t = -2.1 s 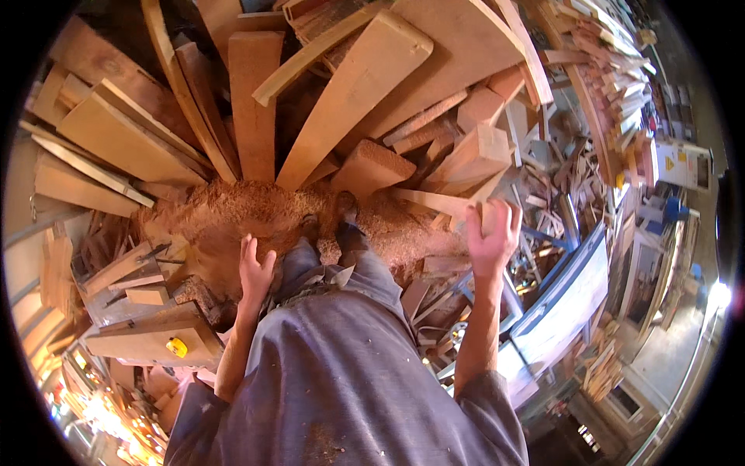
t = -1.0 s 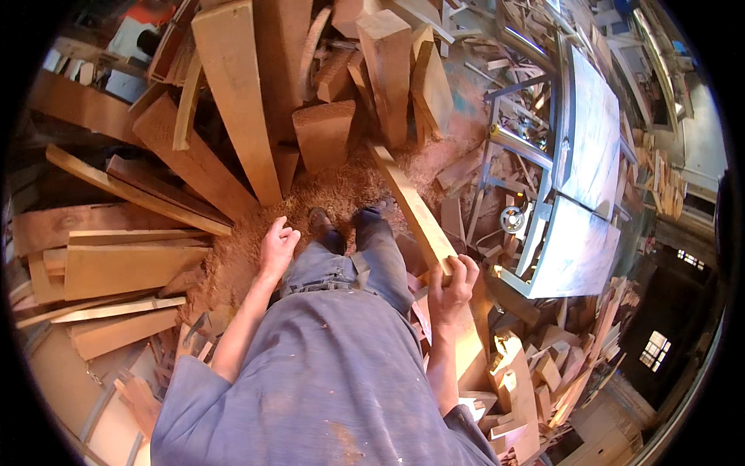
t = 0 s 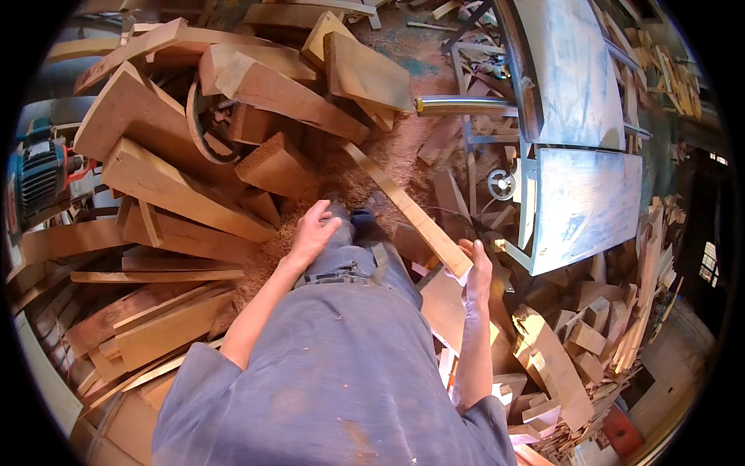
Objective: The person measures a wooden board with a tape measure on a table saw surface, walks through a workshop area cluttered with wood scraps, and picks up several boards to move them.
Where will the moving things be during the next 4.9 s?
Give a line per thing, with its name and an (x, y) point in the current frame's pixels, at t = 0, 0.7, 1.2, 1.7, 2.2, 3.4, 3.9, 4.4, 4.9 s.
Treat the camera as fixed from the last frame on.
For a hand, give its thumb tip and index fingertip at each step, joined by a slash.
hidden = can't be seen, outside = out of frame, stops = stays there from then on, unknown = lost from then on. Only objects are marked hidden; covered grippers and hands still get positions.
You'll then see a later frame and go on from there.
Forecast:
long pale wooden beam: (407, 207) (364, 156) (341, 40) (394, 111) (422, 136) (599, 147) (594, 136) (598, 109) (622, 130)
left hand: (342, 223)/(331, 203) (369, 159)/(374, 137) outside (380, 131)/(412, 167) (438, 140)/(436, 147) (554, 147)/(566, 190) (529, 146)/(548, 185) (541, 119)/(567, 191) (594, 138)/(615, 234)
right hand: (481, 243)/(463, 243) (406, 232)/(409, 224) (388, 212)/(407, 198) (409, 226)/(430, 233) (417, 283)/(439, 271) (640, 387)/(615, 214) (645, 383)/(620, 211) (645, 343)/(609, 185) (643, 329)/(611, 183)

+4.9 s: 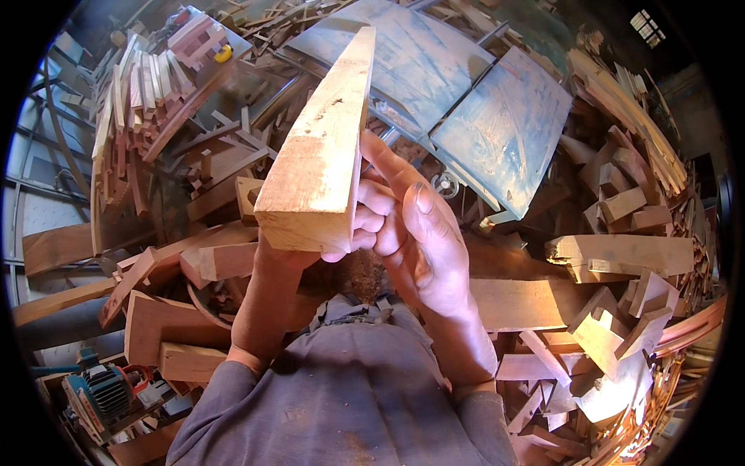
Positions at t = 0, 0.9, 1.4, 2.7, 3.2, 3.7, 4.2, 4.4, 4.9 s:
long pale wooden beam: (332, 122) (343, 166) (309, 165) (267, 199) (247, 228) (260, 277) (284, 281) (258, 277) (201, 312)
left hand: (305, 159)/(371, 172) (350, 234)/(367, 237) (321, 230)/(364, 231) (356, 261)/(354, 236) (324, 316)/(312, 285) (328, 354)/(312, 330) (327, 317)/(302, 300) (341, 286)/(304, 263) (288, 279)/(258, 274)
right hand: (433, 186)/(363, 147) (363, 299)/(373, 263) (378, 299)/(381, 281) (382, 287)/(380, 273) (368, 250)/(366, 236) (413, 96)/(392, 99) (418, 170)/(412, 156) (355, 235)/(355, 216) (316, 282)/(302, 268)

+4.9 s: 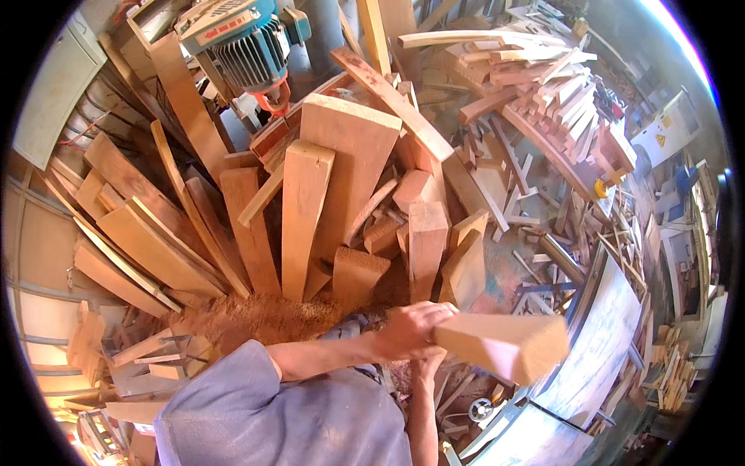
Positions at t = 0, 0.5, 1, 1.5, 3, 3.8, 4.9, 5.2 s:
long pale wooden beam: (477, 340) (388, 233) (388, 231) (395, 225) (394, 231) stops
left hand: (449, 344)/(453, 314) (401, 260)/(393, 250) (399, 247)/(386, 237) (396, 286)/(386, 276) (350, 303)/(343, 309) (339, 311)/(334, 314) (291, 360)/(292, 359) (280, 372)/(281, 374)
right hand: (420, 336)/(434, 323) (410, 392)/(420, 387) (387, 413)/(395, 412) (395, 402)/(402, 401) (393, 397)/(400, 396) (420, 381)/(425, 376) (414, 373)/(418, 365) (356, 333)/(363, 326)

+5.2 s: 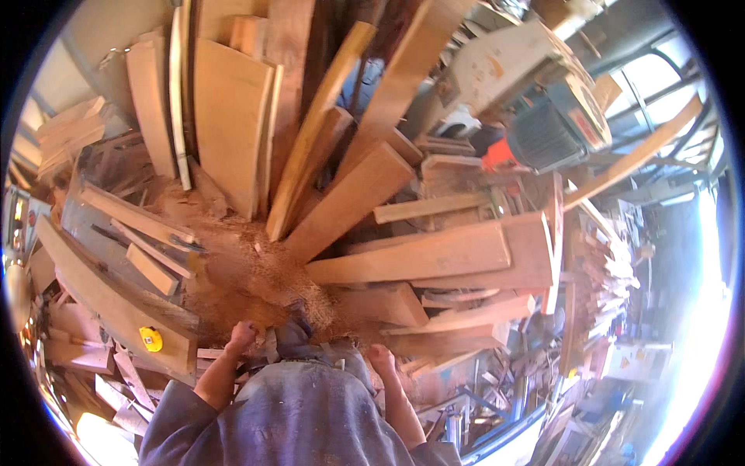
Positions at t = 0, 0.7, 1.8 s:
left hand: (260, 332)/(257, 332) (281, 364)/(279, 366) (276, 373)/(275, 371)
right hand: (366, 354)/(372, 350) (381, 332)/(386, 331) (329, 295)/(330, 292)

